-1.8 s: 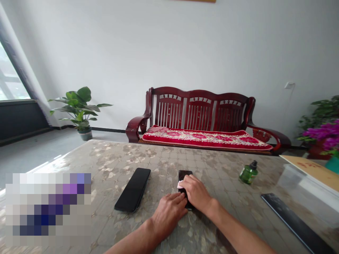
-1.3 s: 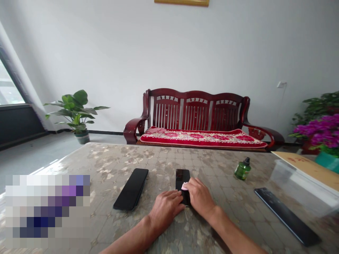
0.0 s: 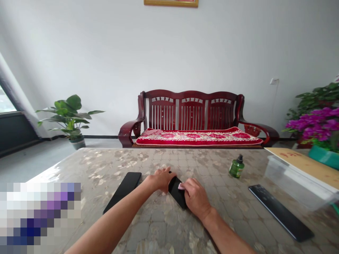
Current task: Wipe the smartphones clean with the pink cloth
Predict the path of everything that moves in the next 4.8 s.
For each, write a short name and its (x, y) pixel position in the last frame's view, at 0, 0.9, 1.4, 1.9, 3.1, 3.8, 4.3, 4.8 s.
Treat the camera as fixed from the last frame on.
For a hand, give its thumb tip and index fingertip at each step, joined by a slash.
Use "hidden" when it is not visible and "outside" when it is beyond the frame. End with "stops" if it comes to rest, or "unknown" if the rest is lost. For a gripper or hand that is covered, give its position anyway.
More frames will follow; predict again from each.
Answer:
black smartphone with reddish-brown back: (177, 191) (172, 195) (172, 195) (175, 194) (172, 195) (172, 194) stops
small pink cloth: (181, 186) (177, 188) (173, 188) (171, 195) (178, 188) (186, 182) stops
left hand: (165, 193)/(176, 178) (169, 207)/(166, 190) (168, 208)/(166, 192) (169, 207)/(165, 191) (169, 207)/(165, 192) (170, 206)/(166, 190) (170, 206)/(167, 192) (171, 206)/(168, 194)
right hand: (187, 188)/(180, 189) (182, 190)/(176, 191) (176, 188)/(172, 191) (176, 195)/(171, 199) (181, 190)/(176, 192) (188, 183)/(184, 185) (187, 185)/(182, 187) (186, 187)/(181, 188)

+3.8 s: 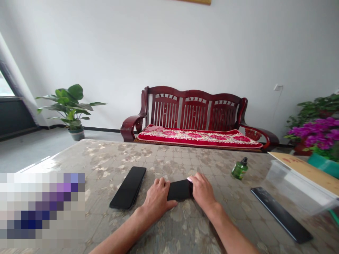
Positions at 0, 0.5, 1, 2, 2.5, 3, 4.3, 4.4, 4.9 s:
black smartphone with reddish-brown back: (176, 190) (177, 191) (179, 190) (184, 190) (183, 189) stops
small pink cloth: (190, 180) (189, 181) (189, 182) (186, 177) (186, 181) (185, 178) (185, 183) (186, 186) (183, 175)
left hand: (174, 202)/(170, 187) (174, 202)/(171, 188) (175, 202)/(172, 190) (183, 213)/(180, 197) (179, 211)/(181, 195) (182, 210)/(180, 190) stops
right hand: (192, 181)/(188, 182) (192, 183)/(186, 184) (191, 184)/(185, 185) (190, 178)/(183, 177) (191, 183)/(183, 181) (188, 178)/(184, 180) (188, 182)/(183, 186) (190, 186)/(185, 190) (186, 176)/(182, 178)

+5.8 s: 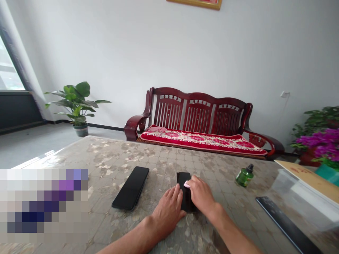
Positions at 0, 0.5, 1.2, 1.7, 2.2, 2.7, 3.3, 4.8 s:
right hand: (191, 184)/(185, 186) (189, 182)/(186, 185) (189, 183)/(185, 187) (191, 189)/(186, 193) (186, 183)/(184, 186) (186, 181)/(184, 184) (188, 179)/(186, 182) (191, 191)/(184, 192)

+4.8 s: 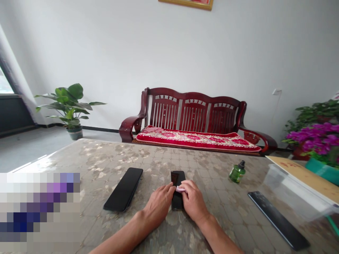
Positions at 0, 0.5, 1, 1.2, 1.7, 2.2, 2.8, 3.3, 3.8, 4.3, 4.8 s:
black smartphone with reddish-brown back: (179, 190) (176, 190) (175, 191) (176, 191) (176, 186) (173, 190) (172, 190) (172, 190) (172, 189) (173, 190) (174, 195)
small pink cloth: (180, 189) (179, 190) (177, 192) (178, 190) (186, 181) (177, 187) (176, 192) (177, 190) (182, 187) (187, 183) (188, 184)
left hand: (168, 197)/(177, 189) (167, 195)/(178, 185) (168, 195)/(184, 184) (167, 197)/(181, 182) (173, 196)/(167, 180) (166, 202)/(165, 185) (167, 200)/(166, 186) (168, 200)/(166, 186) (168, 200)/(166, 186) (168, 200)/(166, 187) (170, 206)/(171, 191)
right hand: (184, 190)/(177, 191) (184, 194)/(177, 194) (184, 195)/(177, 196) (183, 191)/(177, 192) (188, 181)/(184, 180) (181, 188)/(175, 188) (180, 193)/(174, 194) (182, 191)/(177, 192) (185, 188)/(180, 189) (189, 184)/(185, 184) (189, 184)/(186, 186)

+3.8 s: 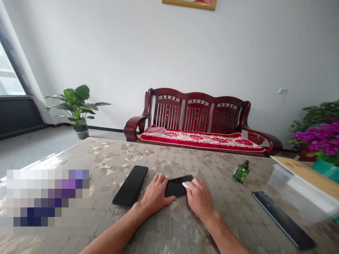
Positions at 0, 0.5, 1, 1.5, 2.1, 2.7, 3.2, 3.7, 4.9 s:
black smartphone with reddish-brown back: (176, 187) (177, 188) (178, 192) (178, 193) (178, 192) (179, 192) (179, 192) (181, 192) (184, 188)
small pink cloth: (186, 185) (191, 181) (192, 182) (190, 183) (184, 186) (182, 189) (183, 188) (187, 195) (186, 183)
left hand: (172, 197)/(170, 184) (173, 197)/(171, 185) (175, 203)/(175, 188) (175, 203)/(175, 188) (175, 203)/(175, 189) (173, 202)/(176, 188) (173, 202)/(175, 188) (174, 202)/(176, 187) (176, 190)/(174, 191)
right hand: (189, 186)/(184, 186) (193, 182)/(189, 182) (193, 182)/(189, 184) (192, 184)/(188, 184) (188, 186)/(184, 188) (186, 188)/(182, 191) (187, 188)/(183, 191) (193, 197)/(186, 195) (191, 186)/(186, 182)

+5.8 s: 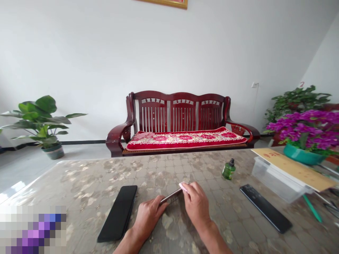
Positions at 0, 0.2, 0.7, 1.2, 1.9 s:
small pink cloth: (183, 186) (176, 188) (192, 186) (178, 193) (175, 192)
right hand: (186, 189)/(180, 185) (182, 190)/(176, 187) (193, 187)/(189, 186) (179, 194)/(177, 194) (176, 194)/(175, 194)

